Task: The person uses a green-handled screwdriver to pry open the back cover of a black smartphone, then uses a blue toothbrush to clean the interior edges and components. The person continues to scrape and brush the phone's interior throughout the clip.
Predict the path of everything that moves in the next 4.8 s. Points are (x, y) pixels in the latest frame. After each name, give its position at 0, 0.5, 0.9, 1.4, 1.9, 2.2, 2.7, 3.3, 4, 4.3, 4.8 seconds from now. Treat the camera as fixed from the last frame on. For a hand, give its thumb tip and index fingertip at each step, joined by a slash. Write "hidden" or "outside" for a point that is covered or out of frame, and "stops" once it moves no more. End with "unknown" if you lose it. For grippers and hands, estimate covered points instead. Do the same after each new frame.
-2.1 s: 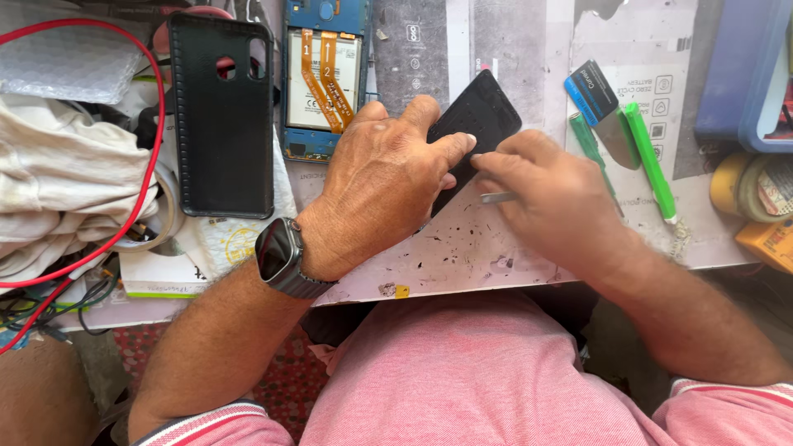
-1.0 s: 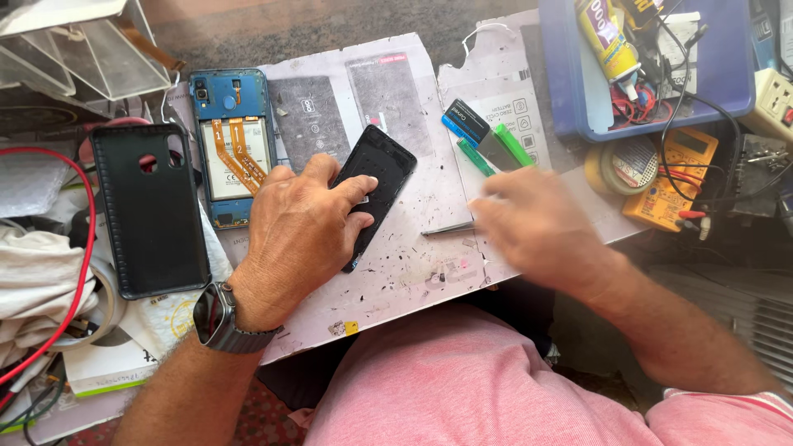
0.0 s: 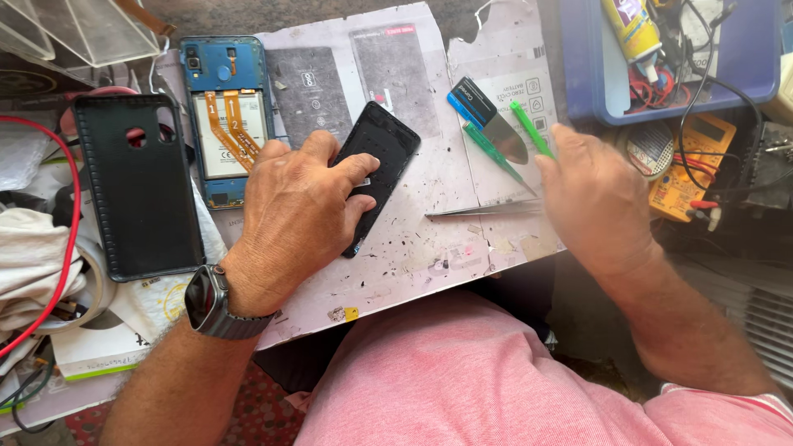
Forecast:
green-handled screwdriver: (496, 156) (503, 150) (482, 219) (468, 239) (429, 244) (420, 240) (443, 239) (436, 259) (430, 255) (422, 272) (421, 268)
bright green toothbrush: (539, 140) (537, 161) stops
left hand: (368, 206)/(372, 166) (369, 203)/(369, 166) (368, 200)/(369, 163) (371, 205)/(370, 175) (369, 200)/(369, 181) (362, 207)/(370, 175) (377, 199)/(390, 174) (376, 209)/(373, 182) stops
right hand: (539, 161)/(556, 124) (516, 166)/(507, 127) (493, 226)/(484, 207) (443, 236)/(440, 226) (403, 244)/(407, 228) (392, 245)/(401, 226) (407, 235)/(421, 227) (408, 248)/(414, 238) (400, 257)/(404, 246) stops

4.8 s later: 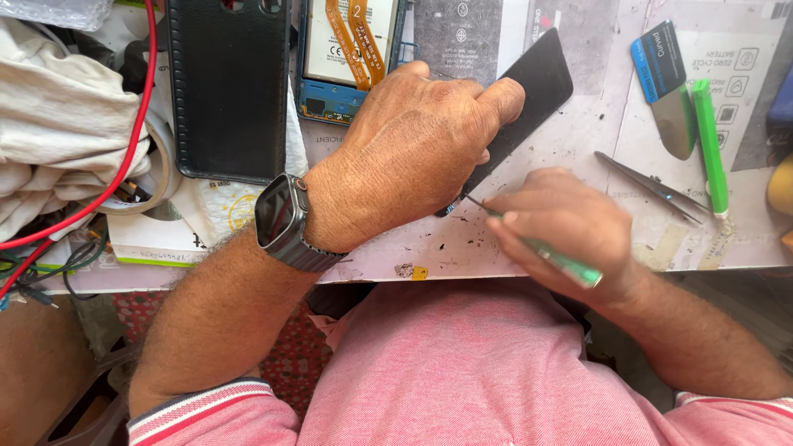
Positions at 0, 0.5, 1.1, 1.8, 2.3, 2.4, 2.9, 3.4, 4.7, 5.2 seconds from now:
green-handled screwdriver: (539, 247) (555, 249) (487, 227) (618, 217) (531, 259) (498, 249) (492, 262) (602, 214) (594, 194) (578, 207)
left hand: (486, 150)/(496, 115) (485, 153)/(495, 123) (472, 150)/(495, 119) (482, 153)/(495, 120) (476, 155)/(486, 116) (473, 154)/(487, 116) (468, 142)/(489, 114) (476, 141)/(487, 119) (487, 169)/(483, 119) (480, 157)/(481, 121)
right hand: (491, 221)/(511, 214) (511, 214)/(530, 209) (491, 207)/(470, 185) (556, 204)/(543, 199) (492, 226)/(474, 196) (473, 224)/(458, 195) (478, 236)/(488, 222) (542, 213)/(535, 195) (526, 181)/(545, 167) (521, 181)/(536, 169)

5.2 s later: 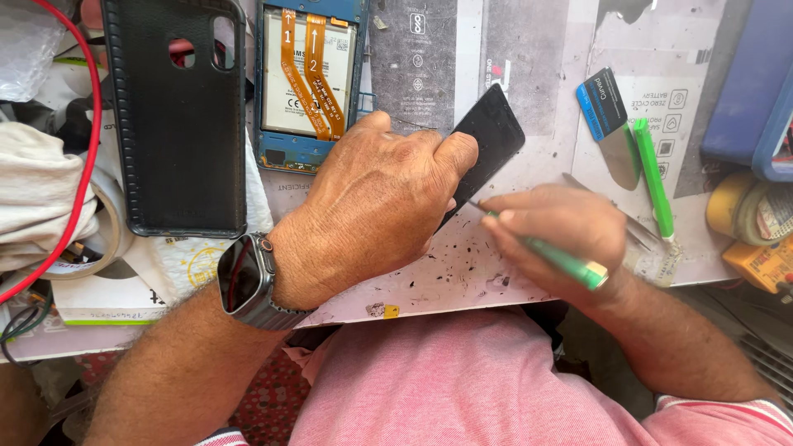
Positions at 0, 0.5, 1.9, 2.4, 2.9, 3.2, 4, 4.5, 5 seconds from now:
green-handled screwdriver: (543, 248) (552, 246) (494, 232) (527, 296) (591, 266) (536, 244) (533, 255) (570, 236) (585, 223)
right hand: (489, 221)/(502, 213) (497, 213)/(515, 208) (498, 209)/(483, 192) (494, 291)/(517, 269) (515, 248)/(495, 219) (487, 239)/(505, 221) (499, 228)/(514, 220) (514, 206)/(535, 201) (530, 211)/(541, 205)

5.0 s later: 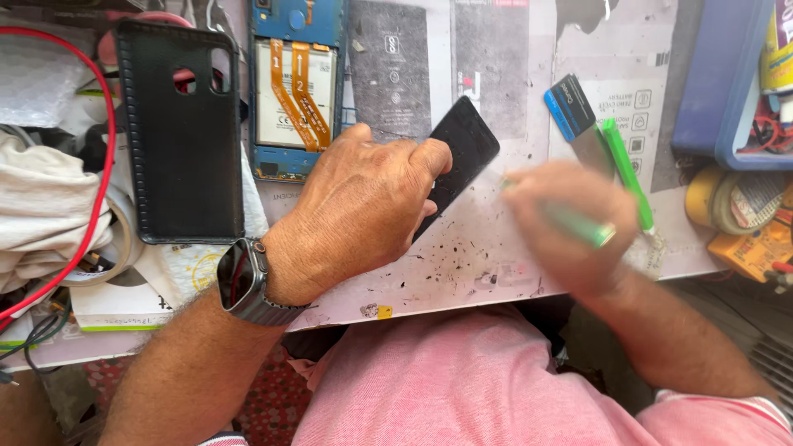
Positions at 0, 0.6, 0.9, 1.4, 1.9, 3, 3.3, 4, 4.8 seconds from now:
green-handled screwdriver: (558, 213) (555, 202) (550, 196) (570, 147) (558, 160) (549, 171) (555, 208) (484, 254) (485, 250)
right hand: (507, 206)/(515, 199) (508, 198)/(518, 187) (510, 184)/(537, 167) (521, 161)/(563, 142) (515, 156)/(559, 139) (489, 193)/(526, 177) (513, 198)/(505, 180) (480, 252)/(488, 225) (463, 236)/(457, 218)

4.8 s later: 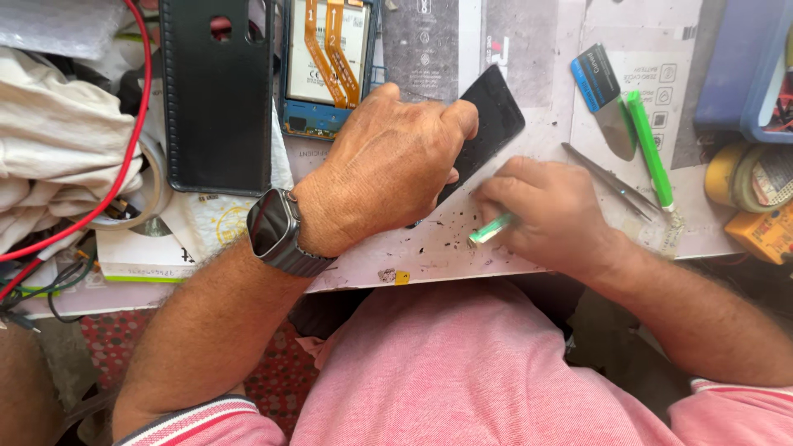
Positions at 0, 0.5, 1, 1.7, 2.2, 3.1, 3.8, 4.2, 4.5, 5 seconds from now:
green-handled screwdriver: (504, 222) (528, 197) (507, 192) (514, 216) (573, 176) (539, 218) (534, 219) (543, 218) (558, 195) (561, 199)
left hand: (458, 174)/(461, 134) (457, 178)/(460, 136) (455, 178)/(460, 136) (456, 178)/(462, 138) (449, 176)/(457, 141) (435, 181)/(451, 145) (435, 174)/(449, 143) (443, 170)/(456, 143) (450, 175)/(454, 147) (455, 179)/(457, 147)
right hand: (482, 209)/(478, 189) (488, 179)/(494, 160) (488, 194)/(488, 169) (516, 209)/(493, 174) (520, 168)/(505, 166) (485, 203)/(499, 193) (497, 191)/(503, 184) (493, 188)/(508, 179) (501, 175)/(519, 170) (501, 182)/(514, 177)

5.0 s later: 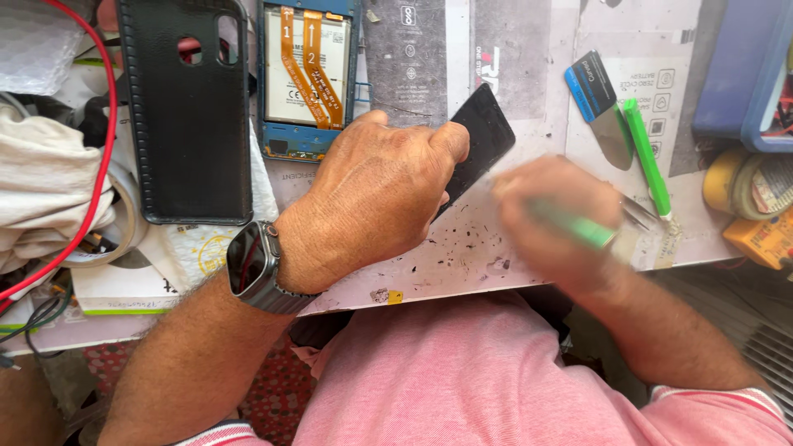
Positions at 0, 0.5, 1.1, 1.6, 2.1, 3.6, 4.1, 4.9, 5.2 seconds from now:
phone back cover, black inside and blue outside: (457, 165) (458, 166) (453, 167) (451, 167) (454, 167) (453, 166) (452, 166) (519, 280) (509, 274)
green-handled screwdriver: (556, 216) (542, 228) (543, 222) (568, 200) (524, 237) (529, 234) (517, 211) (686, 307) (674, 327)
left hand: (444, 194)/(445, 162) (445, 198)/(447, 162) (441, 200)/(443, 162) (443, 198)/(446, 162) (441, 194)/(446, 159) (441, 196)/(445, 157) (441, 196)/(447, 157) (502, 294)/(524, 286) (483, 290)/(503, 290)
right hand: (494, 196)/(507, 193) (501, 191)/(512, 190) (505, 183)/(518, 181) (503, 187)/(514, 186) (492, 197)/(501, 198) (491, 196)/(498, 201) (509, 188)/(506, 164) (593, 298)/(604, 282) (572, 303)/(602, 295)

